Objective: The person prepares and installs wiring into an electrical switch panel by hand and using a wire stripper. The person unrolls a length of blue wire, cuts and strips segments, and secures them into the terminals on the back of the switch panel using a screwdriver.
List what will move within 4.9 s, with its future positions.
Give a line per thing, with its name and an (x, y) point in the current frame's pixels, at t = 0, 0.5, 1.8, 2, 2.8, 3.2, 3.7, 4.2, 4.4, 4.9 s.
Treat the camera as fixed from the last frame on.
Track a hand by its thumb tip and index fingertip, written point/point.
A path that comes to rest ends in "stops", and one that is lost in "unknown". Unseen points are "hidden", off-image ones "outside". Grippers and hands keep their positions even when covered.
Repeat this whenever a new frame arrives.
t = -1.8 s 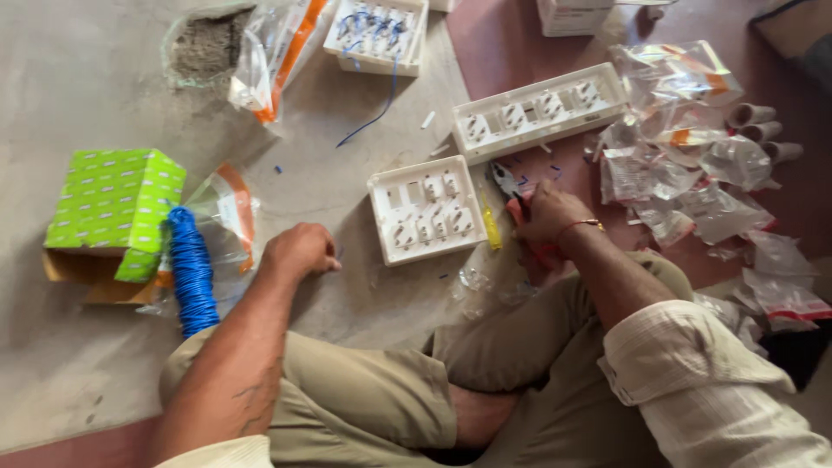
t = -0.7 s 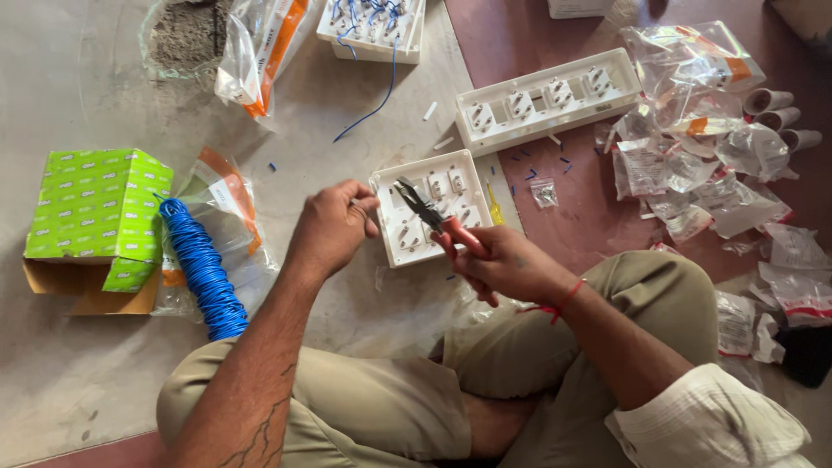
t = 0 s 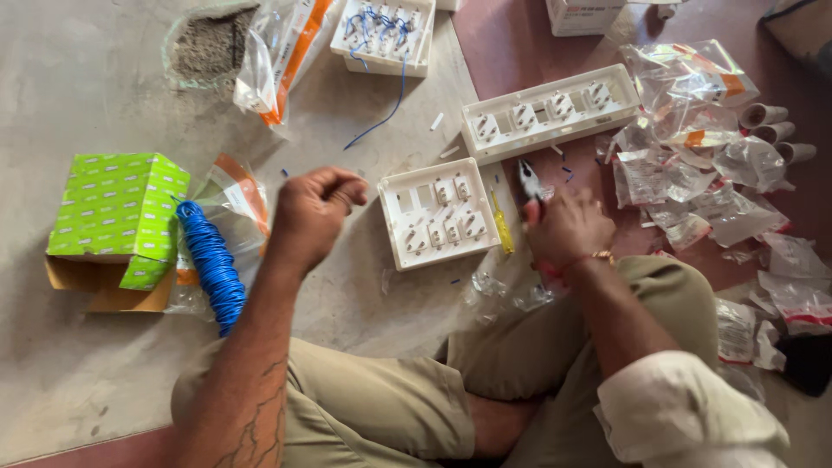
red-handled pliers: (537, 205) (515, 188) stops
bundle of blue wire: (212, 265) (212, 265) (293, 169) (331, 175) (303, 157) (304, 143) (318, 145) (282, 128) (271, 139) (224, 155)
left hand: (364, 183)/(364, 183) (267, 236)/(227, 234) (259, 131)/(278, 140) (273, 137)/(303, 145) (307, 139)/(320, 146) (319, 144)/(330, 136) (354, 150)/(355, 148) (361, 145)/(344, 144) (305, 138)/(315, 150) (193, 126)/(220, 141)
right hand: (529, 210)/(557, 201) (342, 259)/(329, 264) (512, 171)/(510, 185) (449, 214)/(455, 149) (455, 229)/(440, 213) (451, 216)/(438, 211) (418, 220)/(425, 200) (398, 253)/(415, 249) (413, 279)/(424, 261) (448, 227)/(423, 254)

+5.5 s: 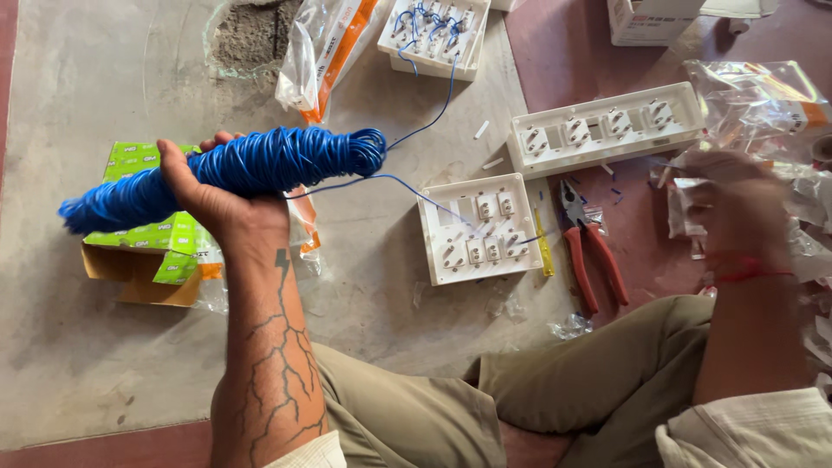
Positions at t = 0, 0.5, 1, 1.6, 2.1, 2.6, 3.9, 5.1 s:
bundle of blue wire: (227, 173) (384, 199) (319, 149) (242, 142) (298, 176) (409, 181) (255, 197) (201, 160)
left hand: (154, 144)/(197, 153) (315, 141)/(358, 148) (362, 138)/(383, 164) (287, 133)/(290, 149) (223, 139)/(254, 145) (423, 187)/(438, 176) (162, 140)/(212, 149) (254, 202)/(221, 181)
right hand: (705, 160)/(693, 153) (428, 306)/(430, 229) (637, 188)/(602, 198) (751, 141)/(732, 165) (580, 187)/(573, 158) (460, 293)/(448, 289) (701, 141)/(701, 142) (815, 130)/(786, 140)

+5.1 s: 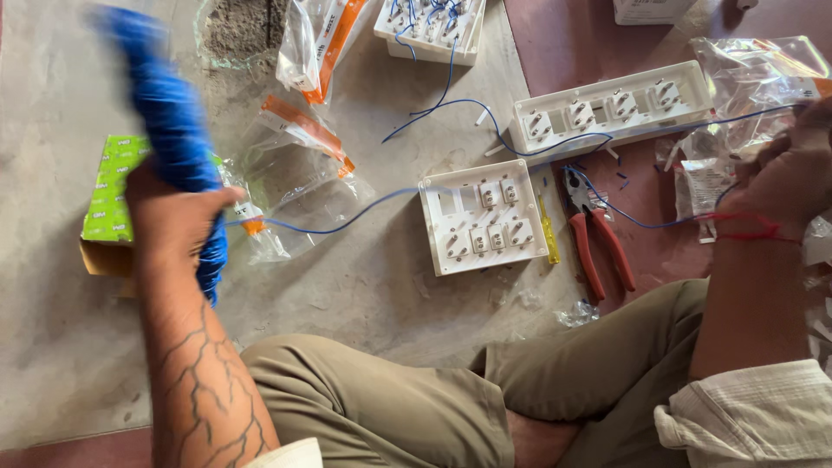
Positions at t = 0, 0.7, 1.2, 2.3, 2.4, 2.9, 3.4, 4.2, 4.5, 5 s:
red-handled pliers: (589, 218) (589, 218) (589, 218) (589, 218) (589, 218) (589, 218) (578, 213) (567, 208) (501, 237) (505, 229)
bundle of blue wire: (179, 149) (270, 201) stops
left hand: (239, 192)/(202, 171) (477, 254)/(482, 232) (146, 140)/(120, 128) (105, 148)/(111, 141) (118, 158)/(122, 166) (478, 228)/(476, 224) (472, 226)/(489, 212) (459, 191)/(455, 190) (455, 175)/(445, 183) (463, 188)/(456, 189)
right hand: (815, 98)/(784, 110) (491, 214)/(490, 201) (580, 167)/(570, 156) (612, 154)/(602, 142) (586, 167)/(568, 155) (488, 238)/(480, 209) (509, 214)/(517, 196) (549, 230)/(553, 240) (489, 277)/(484, 277) (485, 259)/(477, 259)

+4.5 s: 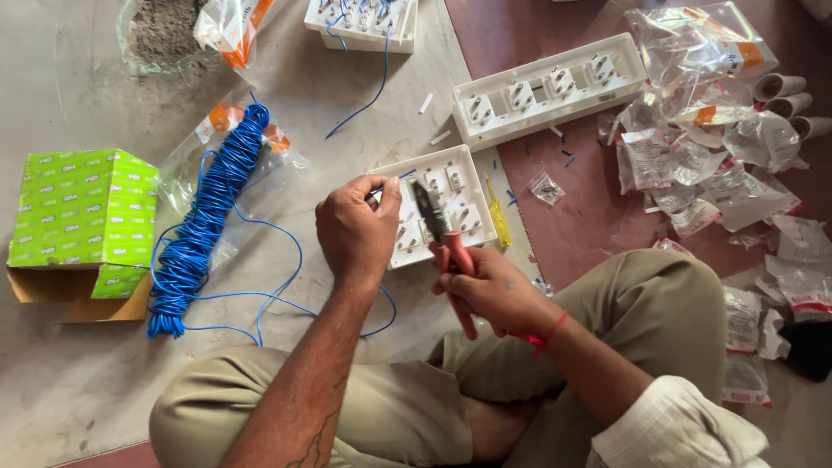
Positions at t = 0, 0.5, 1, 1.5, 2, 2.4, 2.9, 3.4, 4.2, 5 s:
red-handled pliers: (445, 242) (445, 235) (451, 230) (453, 231) (454, 228) (456, 226) (458, 226) (465, 230) (513, 197) (488, 170)
left hand: (397, 179)/(389, 188) (408, 192)/(402, 193) (409, 193)/(406, 193) (394, 195)/(397, 192) (411, 197)/(405, 199) (411, 195)/(408, 200) (411, 204)/(417, 205) (449, 224)/(405, 236) (414, 173)/(416, 182) (423, 206)/(421, 207)
right hand: (444, 280)/(440, 279) (438, 261)/(431, 262) (440, 257)/(442, 266) (457, 255)/(461, 241) (448, 255)/(456, 261) (453, 251)/(460, 244) (462, 249)/(471, 252) (464, 265)/(465, 280) (510, 226)/(537, 199) (496, 221)/(499, 225)

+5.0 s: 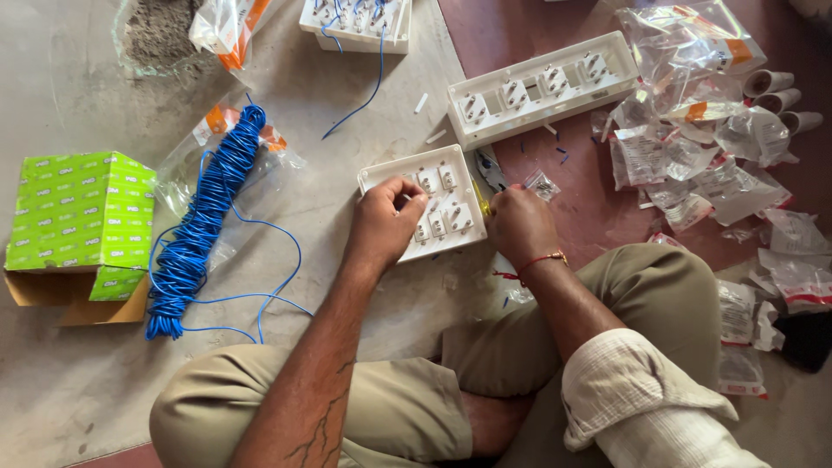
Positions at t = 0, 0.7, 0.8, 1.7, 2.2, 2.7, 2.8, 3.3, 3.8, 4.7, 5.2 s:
yellow screwdriver: (485, 205) (447, 176) (451, 181) (463, 171) (469, 166) (464, 177) (469, 163) (472, 162) (474, 166) (471, 163) (467, 166)
left hand: (420, 196)/(418, 197) (423, 206)/(426, 212) (424, 203)/(428, 210) (425, 198)/(427, 195) (432, 194)/(430, 189) (435, 196)/(434, 190) (432, 193)/(431, 186) (435, 187)/(433, 182) (444, 192)/(443, 185) (439, 195)/(439, 196) (437, 192)/(439, 188)
right hand: (492, 213)/(495, 216) (441, 192)/(436, 176) (444, 201)/(438, 177) (439, 204)/(436, 178) (461, 180)/(453, 208) (457, 183)/(455, 205) (461, 175)/(453, 201) (457, 187)/(452, 192) (463, 185)/(462, 178) (454, 196)/(451, 192) (459, 176)/(462, 186)

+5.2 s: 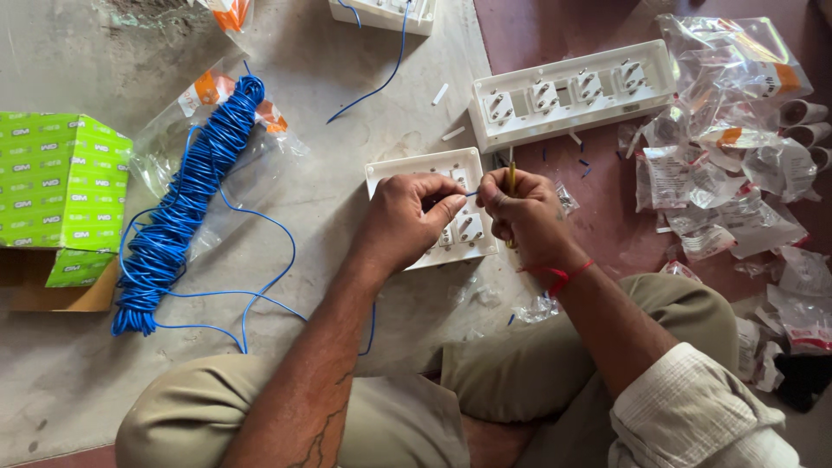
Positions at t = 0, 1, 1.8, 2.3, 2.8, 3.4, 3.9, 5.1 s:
yellow screwdriver: (511, 185) (521, 185) (508, 195) (500, 207) (499, 192) (483, 205) (475, 212) (510, 190)
left hand: (460, 202)/(460, 197) (443, 193)/(461, 183) (470, 197)/(468, 196) (434, 204)/(427, 207) (420, 180)/(412, 183) (436, 201)/(426, 202) (433, 209)/(426, 208) (462, 200)/(455, 203)
right hand: (484, 185)/(484, 196) (490, 193)/(484, 199) (476, 209)/(472, 207) (480, 218)/(498, 223) (482, 196)/(504, 213) (467, 226)/(485, 216) (470, 224)/(481, 222) (488, 222)/(505, 197)

